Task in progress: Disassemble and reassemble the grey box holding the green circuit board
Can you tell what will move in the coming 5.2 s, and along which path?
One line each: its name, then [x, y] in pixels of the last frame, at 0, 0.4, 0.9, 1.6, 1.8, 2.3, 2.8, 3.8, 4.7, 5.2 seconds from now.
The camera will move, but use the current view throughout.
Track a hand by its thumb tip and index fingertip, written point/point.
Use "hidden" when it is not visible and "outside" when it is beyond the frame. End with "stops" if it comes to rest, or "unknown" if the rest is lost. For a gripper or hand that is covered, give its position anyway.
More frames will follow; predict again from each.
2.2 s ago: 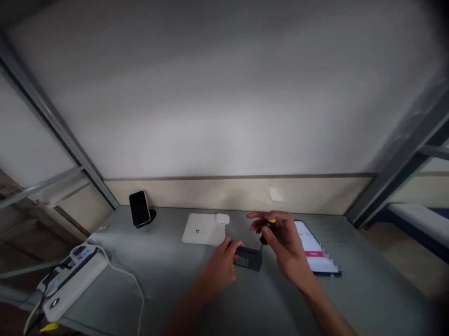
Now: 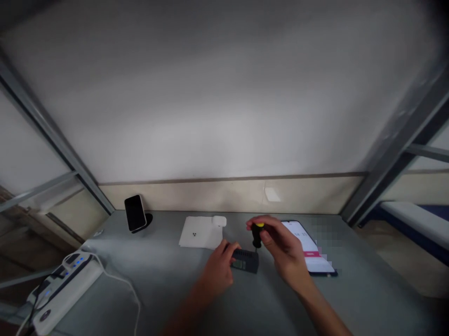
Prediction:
black and yellow screwdriver: [257, 236] [257, 235] [260, 233] [260, 230] [260, 228] [267, 228] [251, 247] [246, 243] [239, 243] [253, 243]
grey box cover: [244, 260] [244, 259] [244, 261] [243, 258] [243, 259] [242, 258] [240, 256] stops
left hand: [226, 266]/[242, 251] [226, 266]/[242, 250] [226, 266]/[242, 250] [228, 264]/[242, 250] [228, 265]/[242, 250] [227, 265]/[241, 251] [226, 261]/[238, 246] [230, 255]/[229, 242] [220, 246]/[224, 245] [191, 233]/[193, 235]
right hand: [259, 229]/[253, 225] [260, 230]/[253, 224] [266, 226]/[257, 219] [254, 227]/[259, 218] [259, 224]/[263, 214] [261, 226]/[256, 218] [253, 252]/[239, 245] [235, 243]/[228, 229] [227, 243]/[224, 234] [242, 249]/[239, 242]

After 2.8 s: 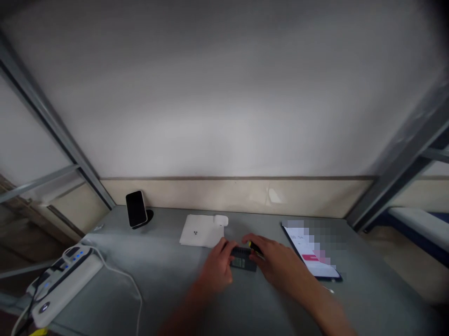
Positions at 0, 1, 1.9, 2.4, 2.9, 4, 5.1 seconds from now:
black and yellow screwdriver: [255, 249] [251, 245] [243, 245] [257, 245] [257, 250] [265, 243] hidden
left hand: [228, 262]/[241, 247] [233, 256]/[232, 243] [224, 247]/[227, 247] [193, 233]/[195, 234] [191, 232]/[193, 234] [229, 258]/[228, 252] [225, 246]/[231, 246]
right hand: [257, 255]/[242, 247] [239, 244]/[232, 230] [231, 244]/[227, 235] [246, 251]/[242, 244] [251, 263]/[241, 246] [260, 254]/[249, 238] unknown

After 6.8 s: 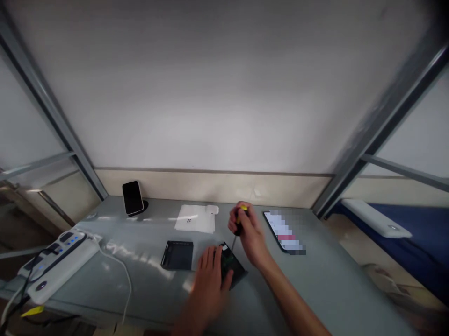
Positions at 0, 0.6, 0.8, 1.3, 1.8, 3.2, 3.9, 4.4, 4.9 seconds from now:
black and yellow screwdriver: [239, 225] [232, 227] [233, 226] [233, 227] [230, 229] [222, 231] [226, 231] stops
left hand: [226, 272]/[222, 250] [225, 265]/[227, 250] [224, 261]/[226, 250] [221, 262]/[225, 249] [221, 261]/[225, 249] [225, 241]/[225, 238] [230, 240]/[229, 244] [230, 239]/[227, 242] [231, 240]/[232, 240]
right hand: [240, 209]/[238, 214] [230, 214]/[229, 220] [233, 215]/[232, 219] [232, 216]/[231, 220] [229, 219]/[226, 223] [227, 231]/[218, 227] [232, 229]/[224, 226] [225, 230]/[221, 223] [228, 231]/[221, 228]

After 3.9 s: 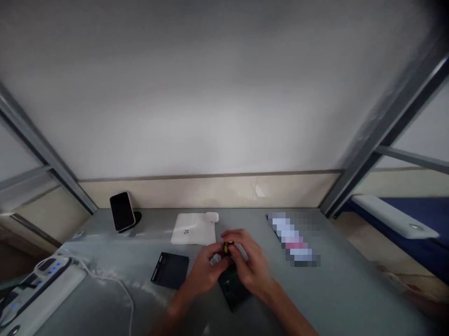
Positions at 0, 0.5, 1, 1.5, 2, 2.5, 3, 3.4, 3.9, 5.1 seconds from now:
black and yellow screwdriver: [227, 249] [226, 245] [228, 248] [228, 247] [229, 248] [229, 248] [229, 246] [230, 248] [250, 231] [248, 231]
left hand: [232, 256]/[231, 260] [232, 256]/[229, 258] [234, 257]/[234, 256] [234, 258]/[233, 257] [235, 255]/[234, 253] [235, 255]/[233, 256] [236, 255]/[233, 256] [237, 255]/[235, 257] [234, 263]/[231, 244] [199, 232]/[202, 229]
right hand: [233, 245]/[224, 244] [226, 246]/[220, 239] [229, 248]/[220, 246] [229, 246]/[221, 244] [231, 245]/[222, 244] [231, 244]/[223, 243] [232, 243]/[225, 243] [233, 244]/[225, 243] [260, 223]/[259, 220] [259, 219]/[259, 219]

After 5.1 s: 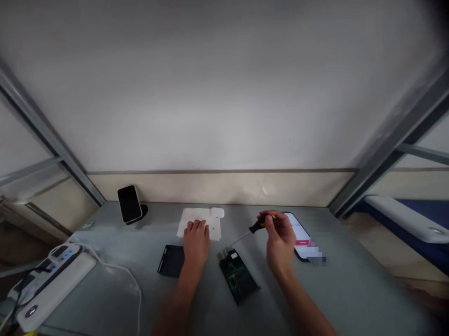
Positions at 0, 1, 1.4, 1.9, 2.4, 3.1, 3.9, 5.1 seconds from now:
black and yellow screwdriver: [255, 227] [245, 245] [243, 247] [242, 250] [237, 257] [244, 245] [241, 235] [236, 237]
grey box base with green circuit board: [239, 277] [238, 270] [238, 269] [237, 269] [239, 271] [241, 259] [237, 255] [236, 255]
left hand: [205, 226]/[207, 223] [230, 248]/[236, 247] [229, 247]/[235, 246] [226, 248]/[233, 247] [228, 256]/[230, 253] [242, 252]/[237, 249] [231, 238]/[234, 228] [239, 251]/[237, 241]
right hand: [268, 214]/[268, 215] [241, 243]/[236, 244] [239, 244]/[236, 246] [235, 247]/[232, 251] [241, 254]/[232, 263] [237, 243]/[239, 252] [235, 236]/[236, 228] [236, 238]/[228, 233]

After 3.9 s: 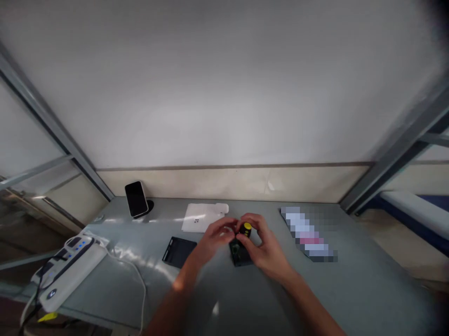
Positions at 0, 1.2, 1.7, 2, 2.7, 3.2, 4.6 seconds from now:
black and yellow screwdriver: [245, 231] [240, 233] [241, 235] [239, 233] [236, 230] [243, 227] [258, 220]
left hand: [235, 233]/[238, 224] [243, 246]/[241, 237] [244, 246]/[241, 234] [242, 244]/[240, 236] [243, 242]/[238, 235] [225, 234]/[231, 233] [233, 245]/[240, 242]
right hand: [239, 232]/[240, 224] [239, 234]/[231, 229] [238, 235]/[237, 232] [239, 235]/[235, 228] [237, 236]/[231, 224] [243, 230]/[241, 223] [261, 220]/[265, 214]

